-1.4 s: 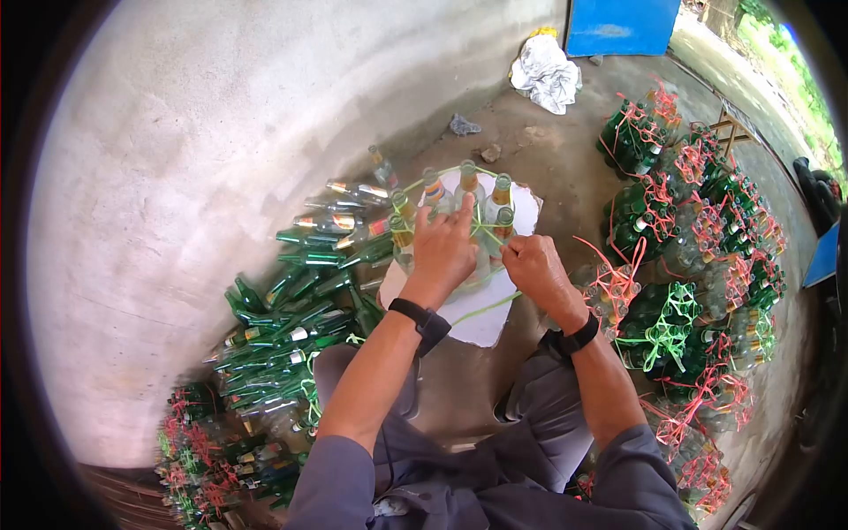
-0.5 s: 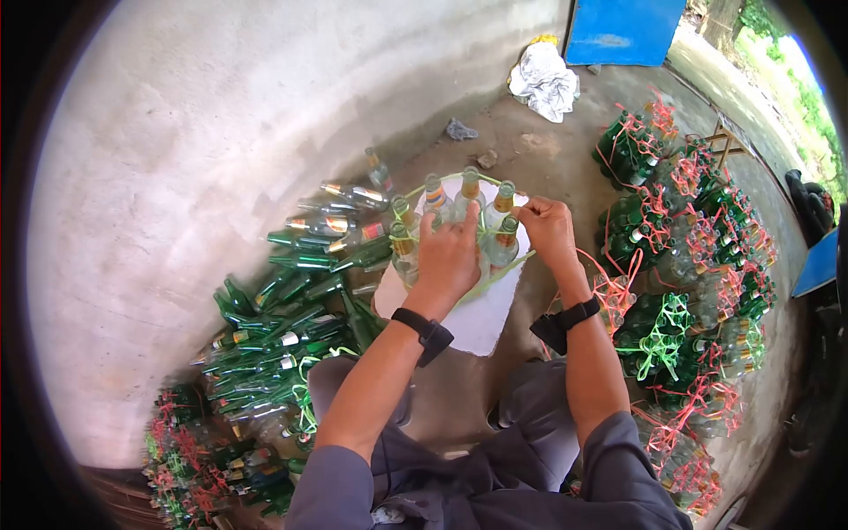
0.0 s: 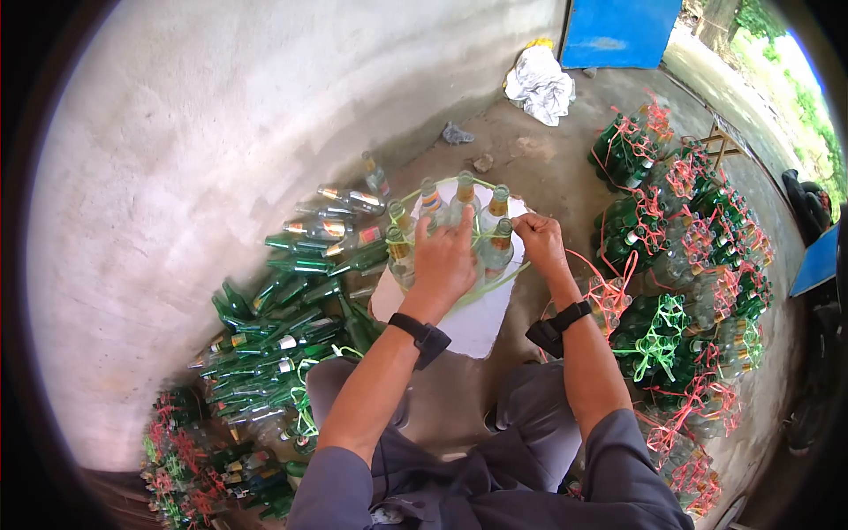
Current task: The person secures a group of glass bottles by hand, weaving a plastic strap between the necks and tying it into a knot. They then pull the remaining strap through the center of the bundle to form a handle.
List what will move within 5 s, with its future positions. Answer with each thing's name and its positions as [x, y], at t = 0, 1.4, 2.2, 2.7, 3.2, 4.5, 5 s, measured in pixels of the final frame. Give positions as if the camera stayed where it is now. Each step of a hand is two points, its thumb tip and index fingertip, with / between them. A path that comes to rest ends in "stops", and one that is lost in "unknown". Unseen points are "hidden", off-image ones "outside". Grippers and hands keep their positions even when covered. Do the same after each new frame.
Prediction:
light green plastic strap: [490, 236] [465, 244] [467, 237] [468, 236] [495, 225] [494, 223] [481, 224]
left hand: [470, 259]/[468, 209] [456, 330]/[452, 317] [429, 303]/[432, 306] [455, 311]/[456, 312] [486, 230]/[495, 203] [482, 223]/[499, 202] [455, 214]/[459, 206]

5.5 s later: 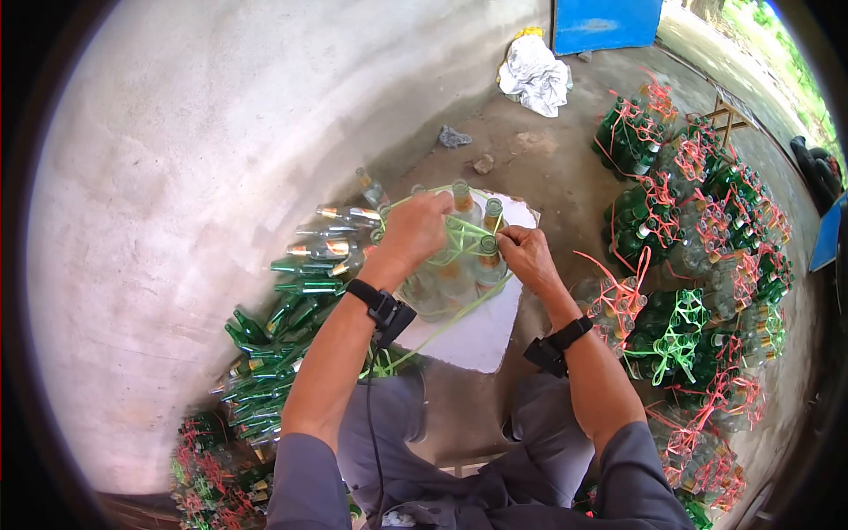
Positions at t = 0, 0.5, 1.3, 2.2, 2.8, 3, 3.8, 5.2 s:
light green plastic strap: [469, 235] [469, 236] [479, 240] [478, 256] [469, 256] [469, 255] [457, 274] [448, 278]
left hand: [440, 217]/[444, 212] [439, 219]/[452, 216] [452, 254]/[473, 228] [445, 277]/[448, 229] [454, 269]/[377, 263] [452, 269]/[376, 264] [442, 261]/[385, 217] [450, 280]/[392, 257]
right hand: [498, 236]/[494, 242] [500, 239]/[502, 249] [507, 245]/[518, 258] [514, 256]/[530, 270] [512, 266]/[524, 277] [513, 265]/[524, 276] [492, 286]/[507, 294] [483, 288]/[493, 292]

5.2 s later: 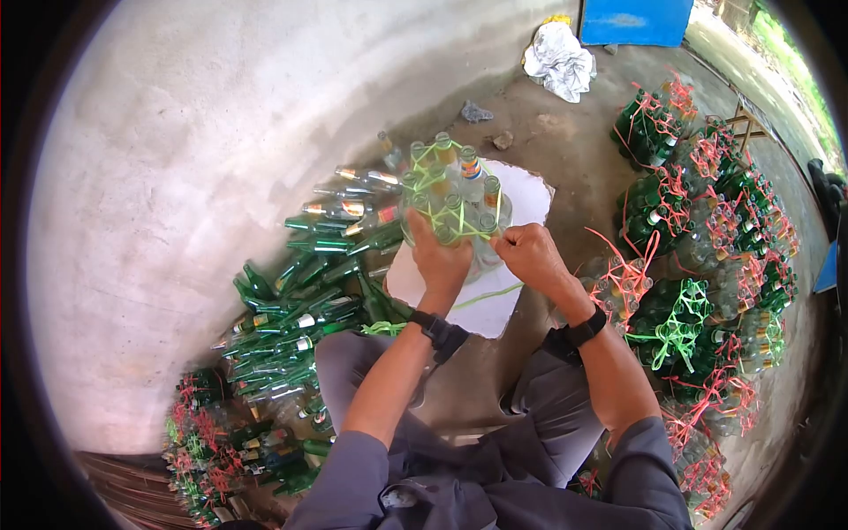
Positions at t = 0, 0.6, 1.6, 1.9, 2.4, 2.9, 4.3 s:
bundle of clear glass bottles: [453, 205] [454, 206] [446, 200] [445, 201] [447, 203] [453, 203] [466, 221]
light green plastic strap: [465, 231] [466, 228] [466, 230] [469, 230] [474, 232] [476, 235] [456, 258]
left hand: [465, 237]/[411, 209] [456, 250]/[416, 214] [489, 243]/[503, 252] [488, 245]/[503, 252] [486, 247]/[499, 253] [485, 247]/[497, 252] [436, 280]/[446, 288]
right hand: [498, 242]/[507, 248] [501, 246]/[513, 253] [518, 221]/[515, 232] [489, 207]/[499, 193] [482, 214]/[499, 199] [511, 206]/[511, 213] [514, 265]/[515, 262]

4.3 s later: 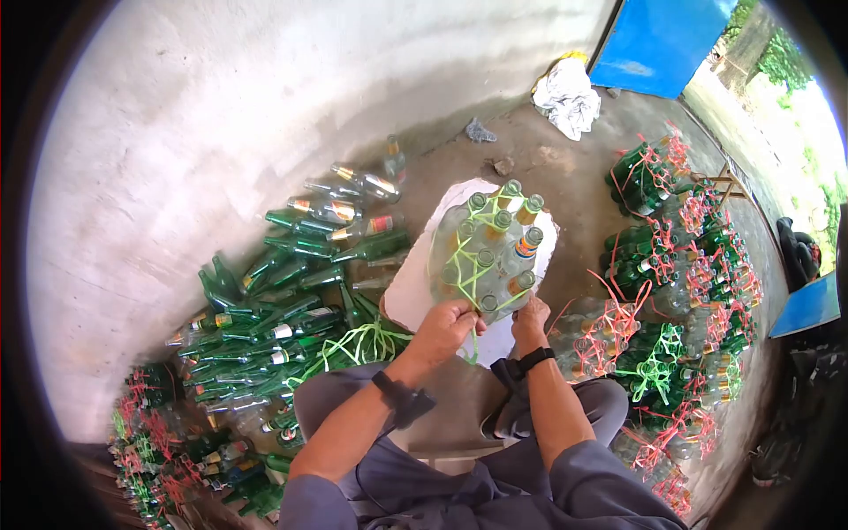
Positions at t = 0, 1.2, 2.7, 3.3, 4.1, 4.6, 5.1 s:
bundle of clear glass bottles: [485, 250] [485, 261] [483, 270] [480, 271] [483, 266] stops
light green plastic strap: [470, 288] [455, 296] [459, 311] [457, 305] [468, 289] [477, 301] [477, 301]
left hand: [473, 317]/[480, 325] [456, 320]/[466, 327] [472, 319]/[464, 299] [470, 317]/[463, 297] [469, 316]/[461, 296] [471, 317]/[461, 291] [471, 315]/[458, 290]
right hand: [514, 296]/[515, 294] [500, 321]/[494, 328] [458, 351]/[465, 355] [469, 327]/[481, 336] [500, 289]/[507, 304] [498, 314]/[494, 325] [492, 313]/[488, 326]

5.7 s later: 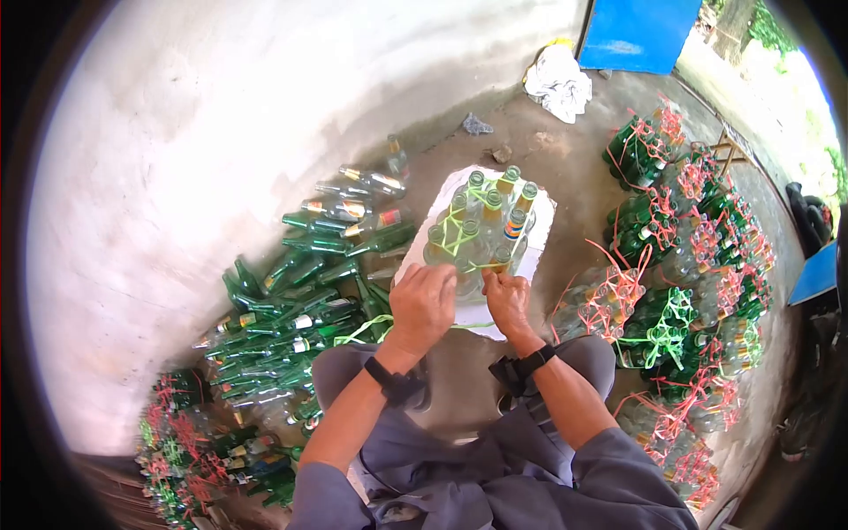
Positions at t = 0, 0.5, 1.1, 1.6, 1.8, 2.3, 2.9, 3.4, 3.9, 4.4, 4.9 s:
bundle of clear glass bottles: [481, 231] [495, 224] [500, 227] [502, 227] [503, 228] [502, 227] [498, 228] [499, 227] [495, 225] stops
light green plastic strap: [470, 266] [503, 262] [504, 261] [502, 264] [503, 264] [496, 265] [482, 265] [472, 260] [469, 249] stops
left hand: [450, 282]/[451, 268] [476, 270]/[487, 264] [483, 273]/[487, 265] [478, 265]/[480, 262] [470, 257]/[479, 256] [450, 246]/[459, 248] [469, 246]/[473, 248] [456, 236]/[460, 230] [463, 217]/[466, 212] [468, 211]/[469, 213] [470, 212]/[466, 207]
right hand: [486, 274]/[485, 287] [479, 264]/[479, 287] [473, 266]/[473, 289] [476, 270]/[473, 285] [475, 271]/[469, 280] [473, 271]/[464, 276] stops

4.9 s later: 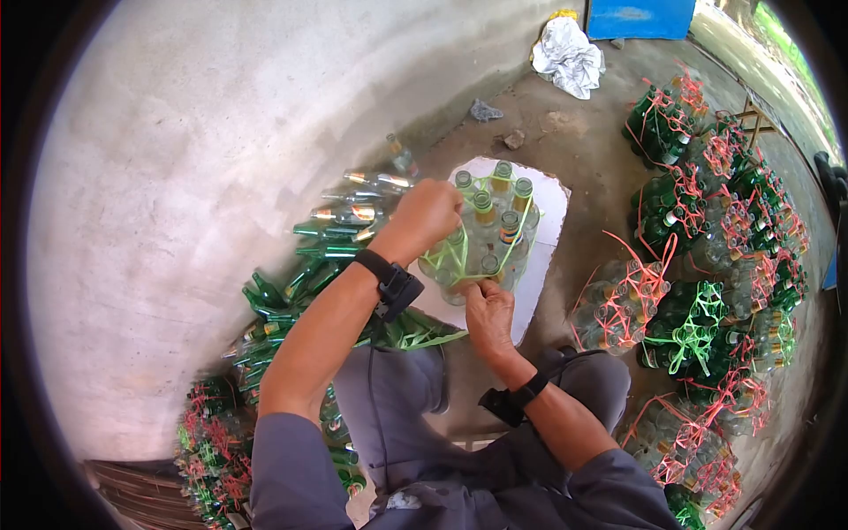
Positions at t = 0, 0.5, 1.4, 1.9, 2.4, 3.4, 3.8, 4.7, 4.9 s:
bundle of clear glass bottles: [482, 232] [484, 233] [481, 240] [468, 245] [465, 249] [453, 253] stops
light green plastic strap: [462, 262] [465, 265] [472, 277] [472, 292] [476, 297] [398, 352] [359, 380] [345, 364] [329, 376]
left hand: [456, 219]/[452, 214] [457, 228]/[454, 221] [459, 291]/[461, 229] [388, 328]/[385, 300] [387, 377]/[394, 368] [312, 386]/[317, 382] [308, 393]/[323, 398] [237, 383]/[247, 384] [212, 385]/[218, 380]
right hand: [470, 285]/[460, 285] [477, 288]/[474, 300] [489, 297]/[486, 306] [478, 304]/[477, 319] [476, 304]/[478, 317] [459, 300]/[464, 311] [460, 298]/[463, 309] unknown

